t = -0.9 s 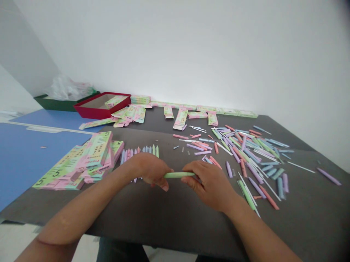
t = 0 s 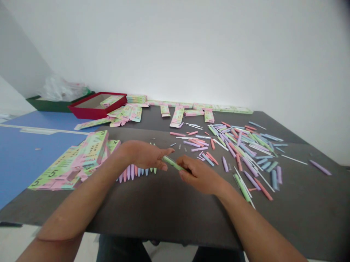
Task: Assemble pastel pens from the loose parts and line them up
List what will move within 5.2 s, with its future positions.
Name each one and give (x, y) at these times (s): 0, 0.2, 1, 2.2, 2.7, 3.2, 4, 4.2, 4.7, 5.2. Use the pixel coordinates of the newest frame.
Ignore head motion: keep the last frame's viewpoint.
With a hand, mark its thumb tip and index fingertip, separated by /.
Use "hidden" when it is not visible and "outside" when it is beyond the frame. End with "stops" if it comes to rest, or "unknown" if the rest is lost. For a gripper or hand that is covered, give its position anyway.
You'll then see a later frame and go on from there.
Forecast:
light green pen: (174, 164) (176, 164) (204, 157) (195, 161) (161, 159) (156, 167) (155, 149) stops
left hand: (165, 168)/(173, 149) (169, 170)/(176, 152) (166, 184)/(177, 167) unknown
right hand: (182, 173)/(177, 169) (180, 171)/(173, 165) (203, 145)/(204, 131) (188, 149)/(189, 151) (159, 150)/(164, 145) (150, 151)/(153, 148) (209, 144)/(207, 145) (204, 149)/(202, 147) (202, 149)/(201, 148) (182, 156)/(179, 157)

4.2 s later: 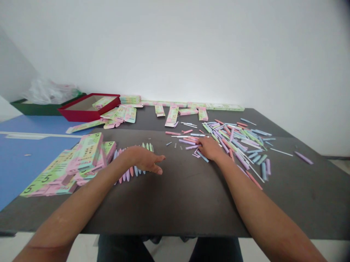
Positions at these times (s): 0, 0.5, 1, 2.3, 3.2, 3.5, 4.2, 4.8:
short purple pen barrel: hidden hidden (176, 156) (167, 158) (167, 160) (167, 161) (169, 164) (169, 160)
small purple pen plunger: hidden hidden hidden (196, 150) (196, 150) (191, 147) (182, 148) (177, 147)
right hand: (199, 147)/(198, 145) (197, 147)/(196, 146) (178, 154)/(175, 155) (200, 153)/(200, 155) (200, 153)/(199, 153) (194, 150)/(193, 148) (187, 151)/(184, 151) (181, 151)/(179, 151)

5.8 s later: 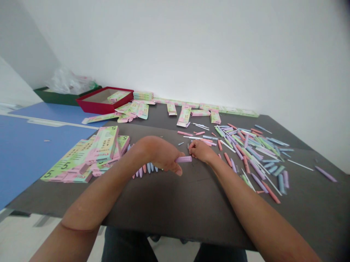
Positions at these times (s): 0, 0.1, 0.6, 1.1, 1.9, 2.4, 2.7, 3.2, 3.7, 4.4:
short purple pen barrel: (184, 159) (184, 160) (185, 163) (187, 168) (189, 173) (190, 175) (190, 177) (188, 173) (189, 175) (190, 177)
left hand: (182, 174)/(180, 164) (182, 175)/(180, 165) (181, 178)/(181, 166) (183, 182)/(181, 169) (185, 188)/(183, 173) (185, 189)/(183, 174) (185, 190)/(183, 176) (183, 186)/(181, 174) (184, 189)/(182, 176) (186, 191)/(183, 177)
right hand: (192, 152)/(190, 152) (192, 152)/(190, 152) (191, 152)/(190, 150) (191, 151)/(189, 148) (189, 150)/(187, 146) (193, 142)/(195, 140) (187, 151)/(188, 140) (187, 150)/(188, 143) stops

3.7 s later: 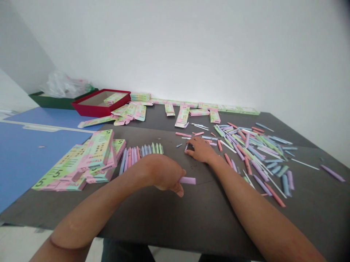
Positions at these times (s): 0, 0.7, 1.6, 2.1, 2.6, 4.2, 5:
short purple pen barrel: (188, 180) (189, 182) (175, 154) (175, 153) (178, 158) (182, 154) (198, 147)
small purple pen plunger: (187, 146) (187, 147) (190, 137) (186, 152) hidden hidden hidden
left hand: (182, 196)/(180, 181) (184, 198)/(181, 182) (172, 168)/(166, 168) (174, 169)/(168, 170) (174, 172)/(168, 174) (179, 171)/(180, 158) (180, 176)/(182, 158)
right hand: (186, 152)/(187, 144) (186, 151)/(187, 146) (193, 140)/(185, 135) (193, 153)/(183, 151) (188, 157)/(183, 153) (187, 148)/(185, 149) (202, 137)/(203, 133)

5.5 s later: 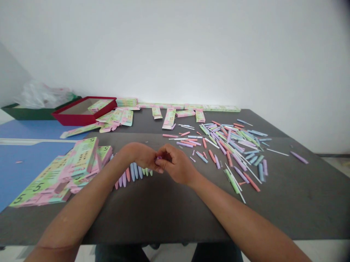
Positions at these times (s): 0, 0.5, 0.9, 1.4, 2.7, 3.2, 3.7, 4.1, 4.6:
tapered purple pen barrel: hidden hidden hidden hidden hidden hidden (215, 130) (205, 137) (179, 151)
left hand: (161, 176)/(155, 172) (157, 169)/(150, 172) (163, 170)/(166, 160) (163, 170)/(168, 153) (162, 171)/(167, 153) (161, 170)/(166, 154) (160, 169)/(165, 154) (162, 173)/(168, 158) (164, 176)/(161, 173)
right hand: (157, 162)/(157, 159) (155, 162)/(156, 154) (168, 146)/(166, 145) (225, 113)/(223, 114) (223, 147)/(225, 150) (222, 139)/(225, 139) (212, 133)/(214, 138) (207, 141)/(204, 142) (174, 155)/(178, 151)

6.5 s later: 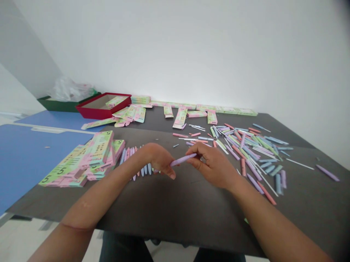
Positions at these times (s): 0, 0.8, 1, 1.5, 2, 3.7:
short purple pen barrel: hidden (172, 163) (173, 164) (172, 164) (169, 159) (167, 156)
tapered purple pen barrel: (186, 158) (211, 138) (257, 127) hidden hidden hidden
right hand: (189, 160)/(189, 159) (215, 140)/(211, 139) (248, 130)/(249, 137) (240, 145)/(246, 154) (248, 144)/(250, 150) (230, 122)/(229, 123)

